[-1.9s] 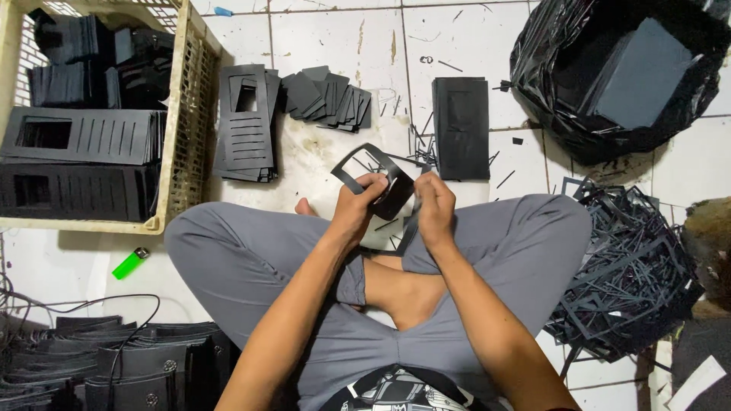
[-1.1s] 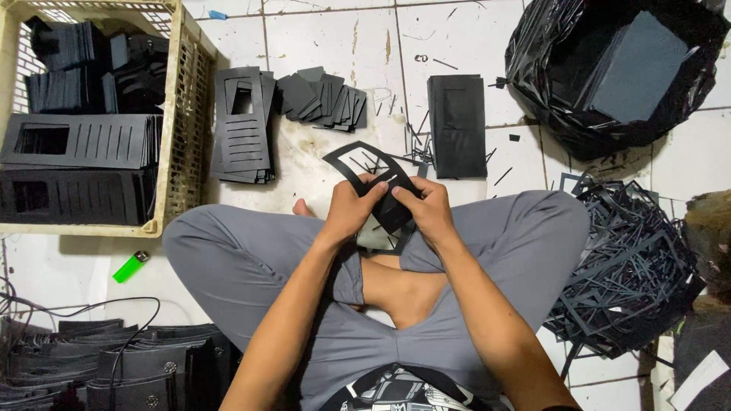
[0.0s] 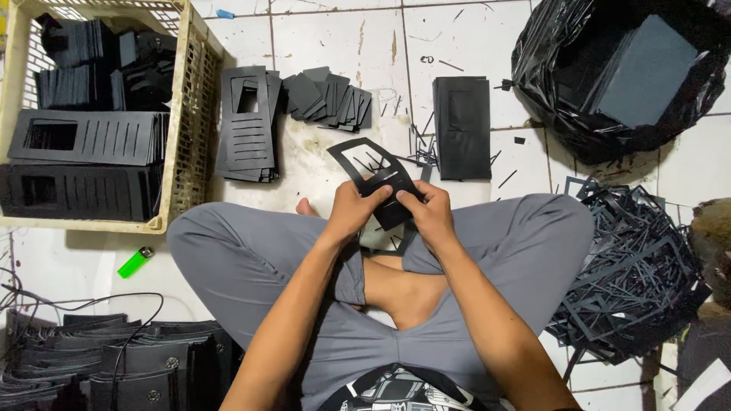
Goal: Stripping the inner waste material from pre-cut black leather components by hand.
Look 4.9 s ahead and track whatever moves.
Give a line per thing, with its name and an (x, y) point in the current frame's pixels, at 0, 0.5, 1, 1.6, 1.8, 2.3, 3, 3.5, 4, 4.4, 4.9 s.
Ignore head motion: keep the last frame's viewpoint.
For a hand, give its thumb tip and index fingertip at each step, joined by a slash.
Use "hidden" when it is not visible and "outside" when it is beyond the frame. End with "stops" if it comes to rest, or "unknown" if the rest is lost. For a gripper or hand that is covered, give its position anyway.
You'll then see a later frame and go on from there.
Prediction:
left hand: (390, 191)/(386, 190) (382, 182)/(380, 182) (392, 185)/(385, 189) (381, 179)/(376, 174) (387, 179)/(377, 176) (393, 188)/(382, 180) (394, 186)/(384, 185) (395, 185)/(386, 183) (391, 185)/(383, 179) (361, 157)/(367, 169) (360, 164)/(373, 171)
right hand: (399, 195)/(397, 194) (402, 187)/(399, 188) (398, 189)/(398, 185) (399, 190)/(398, 185) (400, 187)/(399, 184) (395, 189)/(396, 186) (405, 189)/(403, 190) (400, 189)/(400, 192) (400, 190)/(398, 187) (409, 181)/(408, 171) (394, 180)/(401, 158)

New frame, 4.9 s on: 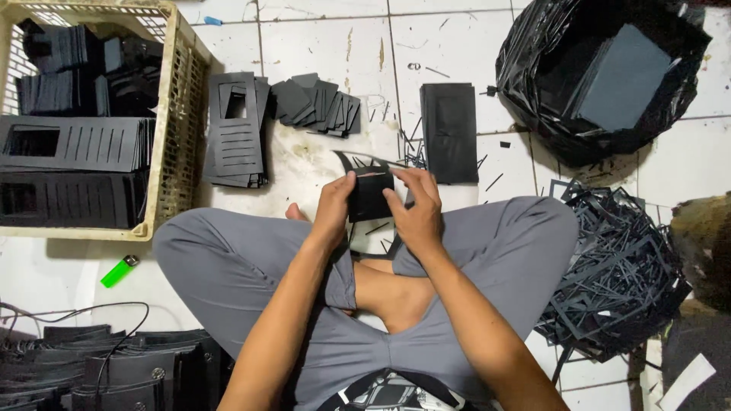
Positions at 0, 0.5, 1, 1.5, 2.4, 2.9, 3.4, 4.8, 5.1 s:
black slotted leather panel: (369, 188) (367, 182) (378, 198) (369, 193) (370, 180) (367, 180) (365, 178) (372, 172) (375, 168)
left hand: (349, 174)/(363, 181) (367, 179)/(371, 165) (369, 202)/(375, 181) (351, 176)/(357, 178) (367, 184)/(372, 176) (359, 178)/(360, 168) (352, 179)/(351, 168) (361, 182)/(364, 170) (360, 179)/(362, 168)
right hand: (383, 190)/(390, 168) (381, 190)/(377, 187) (400, 187)/(399, 186) (390, 194)/(390, 182) (386, 179)/(385, 179) (411, 171)/(413, 160) (373, 193)/(374, 189) (387, 193)/(398, 161) (385, 184)/(384, 176)

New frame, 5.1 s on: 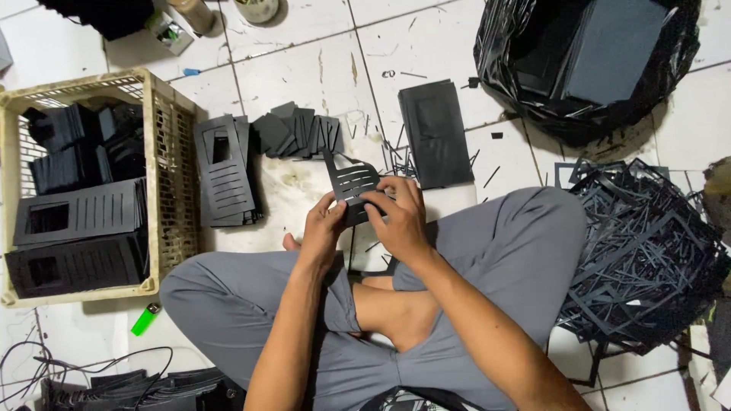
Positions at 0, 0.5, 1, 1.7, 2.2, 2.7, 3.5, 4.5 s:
black slotted leather panel: (354, 188) (357, 191) (350, 189) (348, 184) (366, 184) (373, 190) (218, 162) (220, 152)
left hand: (341, 202)/(345, 189) (353, 214)/(346, 188) (342, 209)/(339, 190) (352, 218)/(340, 187) (359, 221)/(349, 188) (358, 215)/(358, 198) (203, 176)/(205, 177) (203, 185)/(195, 186)
right hand: (365, 204)/(361, 197) (376, 194)/(370, 194) (370, 216)/(358, 209) (359, 215)/(350, 211) (365, 223)/(359, 214) (393, 197)/(388, 191) (365, 217)/(361, 211) (357, 216)/(353, 210)

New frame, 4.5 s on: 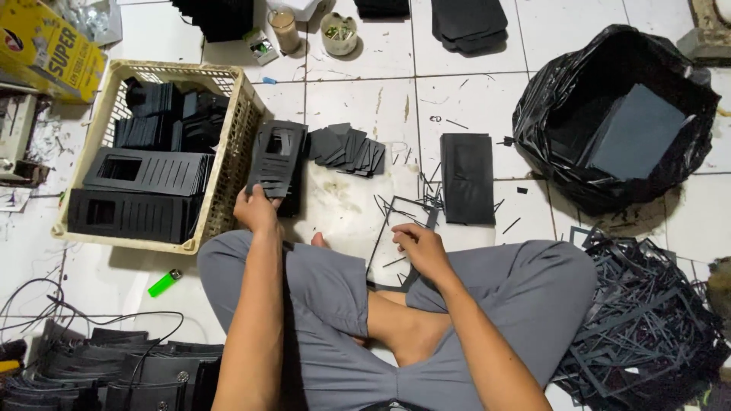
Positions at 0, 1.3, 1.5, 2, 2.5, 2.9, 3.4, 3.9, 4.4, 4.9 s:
black slotted leather panel: (276, 159) (284, 172) stops
black slotted leather panel: (467, 178) (467, 178) (467, 178) (472, 182) (476, 179) (471, 169) (402, 219) (398, 228) (396, 263) (396, 242)
left hand: (256, 183)/(247, 184) (372, 215)/(377, 205) (373, 215)/(378, 205) (374, 212)/(380, 202) (373, 212)/(376, 199) (374, 207)/(374, 194) (376, 195)/(373, 200) (381, 211)/(390, 215) (403, 248)/(400, 252) (397, 229)/(400, 228)
right hand: (395, 238)/(391, 232) (474, 208)/(503, 201) (474, 208)/(502, 202) (476, 205)/(498, 198) (488, 191)/(496, 190) (471, 193)/(472, 189) (425, 246)/(423, 243) (414, 228)/(429, 206) (434, 224)/(432, 221) (403, 242)/(405, 238)

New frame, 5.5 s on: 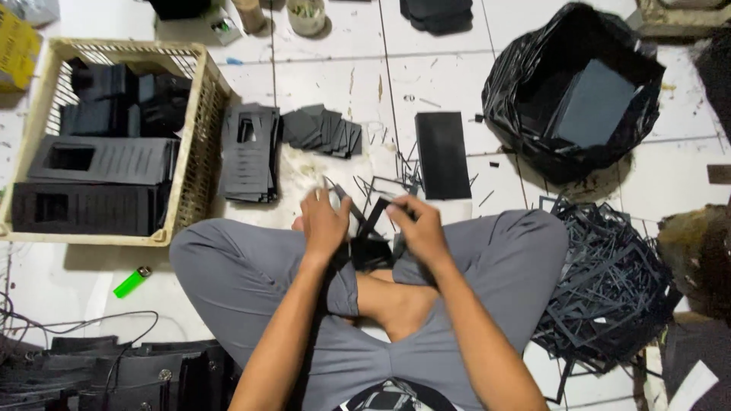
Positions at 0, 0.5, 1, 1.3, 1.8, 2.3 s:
black slotted leather panel: (363, 234) (356, 186) (324, 184) (303, 177) (335, 187) (375, 214)
black leather border offcut: (377, 215) (392, 234) (382, 228) (378, 223) (373, 229) (361, 233)
left hand: (350, 199)/(329, 189) (354, 202)/(351, 220) (317, 191)/(322, 203) (299, 183)/(305, 187) (332, 190)/(335, 195) (357, 209)/(365, 214)
right hand: (390, 212)/(390, 208) (402, 182)/(388, 177) (373, 243)/(382, 259) (382, 229)/(385, 224) (370, 221)/(383, 208) (386, 215)/(382, 206)

